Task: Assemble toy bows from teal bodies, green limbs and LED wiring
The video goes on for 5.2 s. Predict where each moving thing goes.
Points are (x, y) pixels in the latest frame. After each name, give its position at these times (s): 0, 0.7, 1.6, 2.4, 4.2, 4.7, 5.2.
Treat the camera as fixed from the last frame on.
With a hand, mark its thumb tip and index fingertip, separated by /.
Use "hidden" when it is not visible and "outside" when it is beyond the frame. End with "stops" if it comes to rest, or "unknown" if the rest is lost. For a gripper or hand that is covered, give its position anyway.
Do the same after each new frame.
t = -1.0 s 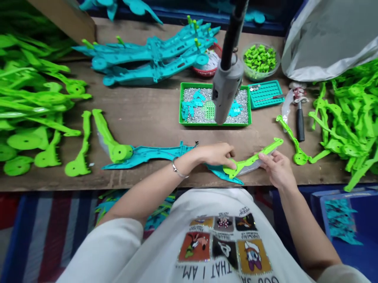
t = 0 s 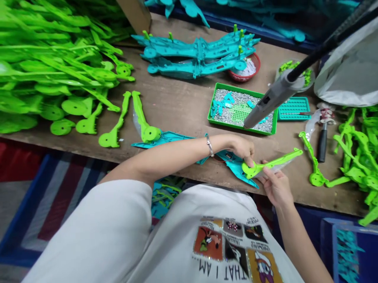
teal bow body half with wiring: (192, 140) (192, 140) (192, 140) (192, 140) (185, 137) stops
green bow limb with clear blade: (272, 165) (256, 160) (240, 151) (241, 150) (227, 157) (238, 153) (239, 152)
gray electric screwdriver: (273, 98) (273, 98) (269, 105) (287, 85) (259, 156) (292, 101) (271, 90)
left hand: (253, 168)/(249, 165) (241, 163)/(238, 160) (218, 163)/(222, 161) (232, 174)/(232, 159) (232, 170)/(225, 143) (234, 176)/(231, 148) (234, 175)/(233, 150)
right hand: (263, 168)/(262, 165) (255, 168)/(252, 173) (244, 116)/(257, 98) (259, 81)/(267, 82) (223, 157)/(229, 152) (249, 108)/(256, 101) (243, 94)/(249, 94)

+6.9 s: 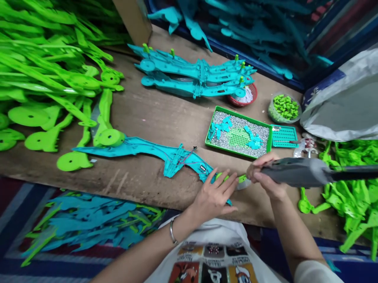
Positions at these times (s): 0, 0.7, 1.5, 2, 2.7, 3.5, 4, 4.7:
teal bow body half with wiring: (175, 159) (175, 158) (176, 157) (176, 157) (172, 160) (228, 189) stops
green bow limb with clear blade: (241, 180) (243, 177) (248, 176) (248, 176) (242, 186) (287, 190) stops
gray electric screwdriver: hidden (289, 123) (332, 173) (316, 166) (285, 149) (284, 142) stops
left hand: (239, 208)/(239, 180) (238, 205)/(239, 180) (237, 203)/(240, 180) (237, 202)/(240, 180) (165, 178)/(164, 166) (233, 176)/(232, 167) (230, 176)/(233, 168) (225, 190)/(226, 185)

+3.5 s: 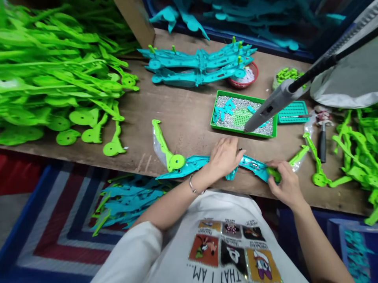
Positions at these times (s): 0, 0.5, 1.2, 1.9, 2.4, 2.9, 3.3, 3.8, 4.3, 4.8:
teal bow body half with wiring: (235, 165) (234, 163) (235, 162) (232, 158) (234, 163) (236, 164) (236, 164) (236, 164) (234, 164) (231, 158)
left hand: (239, 151)/(237, 144) (235, 152)/(237, 145) (231, 163)/(231, 159) (239, 168)/(240, 164) (231, 167)/(242, 156) (237, 162)/(246, 155) (239, 158)/(243, 155) (236, 162)/(243, 155) (237, 159)/(240, 156) (236, 171)/(239, 170)
right hand: (272, 175)/(268, 167) (261, 173)/(260, 167) (251, 166)/(245, 156) (245, 169)/(241, 163) (239, 172)/(235, 165) (248, 179)/(251, 165) (244, 170)/(243, 170) (246, 166)/(246, 164) (239, 169)/(237, 165) (243, 164)/(244, 163)

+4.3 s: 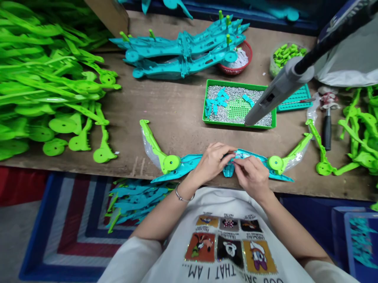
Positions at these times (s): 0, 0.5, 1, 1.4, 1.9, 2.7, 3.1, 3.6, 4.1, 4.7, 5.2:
teal bow body half with wiring: (231, 161) (228, 155) (230, 154) (230, 159) (232, 159) (236, 154) (235, 154) (235, 154) (230, 153) (227, 155) (227, 155)
left hand: (234, 155)/(237, 152) (234, 168)/(237, 167) (238, 163)/(236, 164) (223, 157)/(228, 142) (233, 164)/(237, 145) (237, 156)/(239, 149) (236, 155)/(239, 151) (236, 156)/(239, 148) (235, 160)/(239, 158) (234, 175)/(237, 164) (232, 174)/(238, 165)
right hand: (237, 166)/(234, 162) (241, 160)/(242, 159) (241, 163)/(240, 160) (243, 165)/(240, 163) (242, 156)/(240, 157) (248, 154)/(242, 149) (247, 157)/(241, 153) (245, 157)/(241, 152) (249, 155)/(244, 155) (241, 153)/(237, 153) (240, 149)/(235, 148)

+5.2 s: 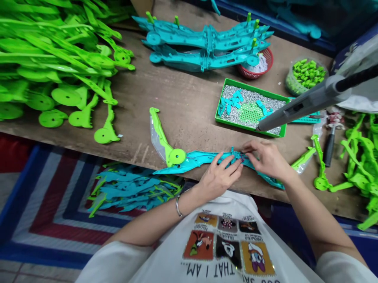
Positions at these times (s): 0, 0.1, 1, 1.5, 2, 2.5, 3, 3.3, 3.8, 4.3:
green bow limb with clear blade: (302, 161) (302, 161) (302, 161) (302, 161) (302, 161) (302, 161) (302, 161) (302, 161) (295, 165) (293, 150)
left hand: (235, 176)/(242, 167) (235, 176)/(242, 168) (235, 174)/(242, 165) (237, 173)/(243, 164) (239, 174)/(245, 160) (241, 172)/(245, 160) (240, 172)/(243, 159) (236, 172)/(243, 160) (233, 167)/(241, 157) (232, 170)/(241, 161)
right hand: (248, 152)/(242, 150) (248, 149)/(244, 148) (241, 156)/(242, 147) (253, 159)/(250, 150) (253, 158)/(250, 157) (263, 152)/(259, 152) (257, 163)/(249, 161) (265, 157)/(257, 154) (306, 165)/(305, 167) (313, 150)/(311, 149)

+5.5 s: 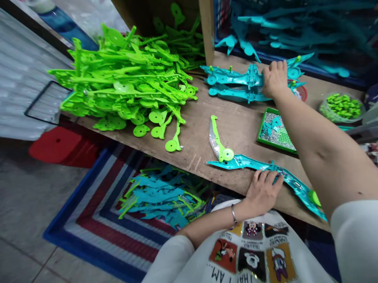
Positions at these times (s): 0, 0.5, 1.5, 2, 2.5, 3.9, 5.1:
teal bow body half with wiring: (269, 168) (264, 166) (267, 167) (262, 165) (254, 167) hidden hidden
green bow limb with clear blade: (317, 199) (317, 199) (317, 199) (317, 199) (317, 199) (329, 171) (329, 173)
teal bow cover half: (253, 76) (261, 114) (315, 177) (294, 168) (279, 174) (277, 183) (292, 177)
left hand: (276, 186)/(284, 176) (274, 185)/(281, 177) (276, 185)/(284, 176) (276, 185)/(284, 177) (275, 188)/(280, 182) (276, 178)/(275, 168) (330, 182)/(302, 182)
right hand: (257, 80)/(264, 76) (263, 111)/(244, 103) (320, 184)/(315, 169) (300, 176)/(297, 164) (289, 180)/(284, 165) (290, 193)/(289, 179) (302, 198)/(294, 191)

